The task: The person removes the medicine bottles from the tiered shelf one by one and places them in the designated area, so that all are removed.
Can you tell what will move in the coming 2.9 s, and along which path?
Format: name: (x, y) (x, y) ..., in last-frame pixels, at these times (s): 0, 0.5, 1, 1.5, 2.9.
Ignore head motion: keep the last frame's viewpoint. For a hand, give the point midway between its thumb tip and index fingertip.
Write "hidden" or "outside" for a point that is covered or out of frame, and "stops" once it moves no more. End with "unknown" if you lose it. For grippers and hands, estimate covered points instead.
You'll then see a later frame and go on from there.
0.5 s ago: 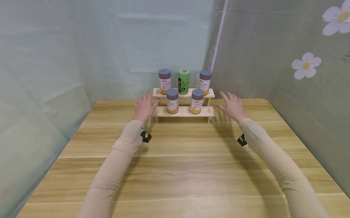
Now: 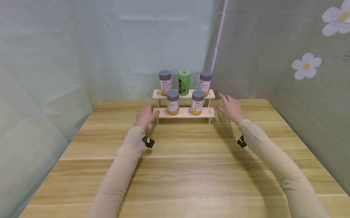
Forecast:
right hand: (213, 100) (212, 100) (211, 95) (207, 90) (201, 81)

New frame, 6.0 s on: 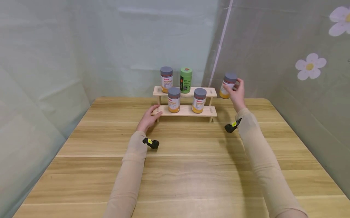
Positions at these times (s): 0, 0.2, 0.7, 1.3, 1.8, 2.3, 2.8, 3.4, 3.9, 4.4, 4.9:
gray-capped medicine bottle: (227, 86) (227, 88) (227, 93) (226, 98) (226, 100) stops
right hand: (224, 81) (224, 82) (223, 88) (224, 93) (223, 96) (222, 97) (222, 98) (224, 98) (226, 92) (222, 88) (217, 84)

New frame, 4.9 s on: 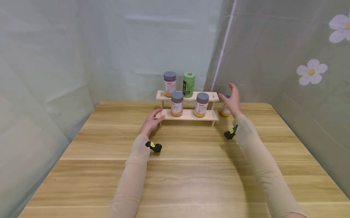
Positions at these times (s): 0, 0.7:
right hand: (219, 88) (207, 85)

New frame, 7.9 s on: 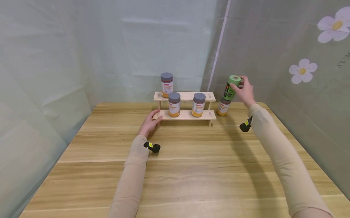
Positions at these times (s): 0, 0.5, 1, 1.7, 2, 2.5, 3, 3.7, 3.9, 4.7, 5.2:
green cylindrical bottle: (232, 88) (240, 88) (242, 91) (240, 101) (240, 104) stops
right hand: (231, 79) (240, 79) (241, 83) (239, 93) (238, 97) (238, 97) (237, 99) (239, 98) (239, 96) (234, 90) (219, 84)

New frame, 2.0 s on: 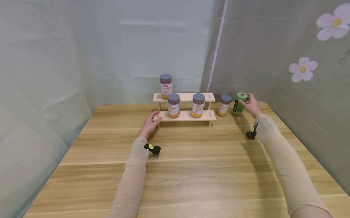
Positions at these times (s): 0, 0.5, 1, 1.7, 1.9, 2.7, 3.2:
right hand: (238, 96) (238, 97) (237, 99) (239, 97) (238, 96) (233, 90) (219, 84)

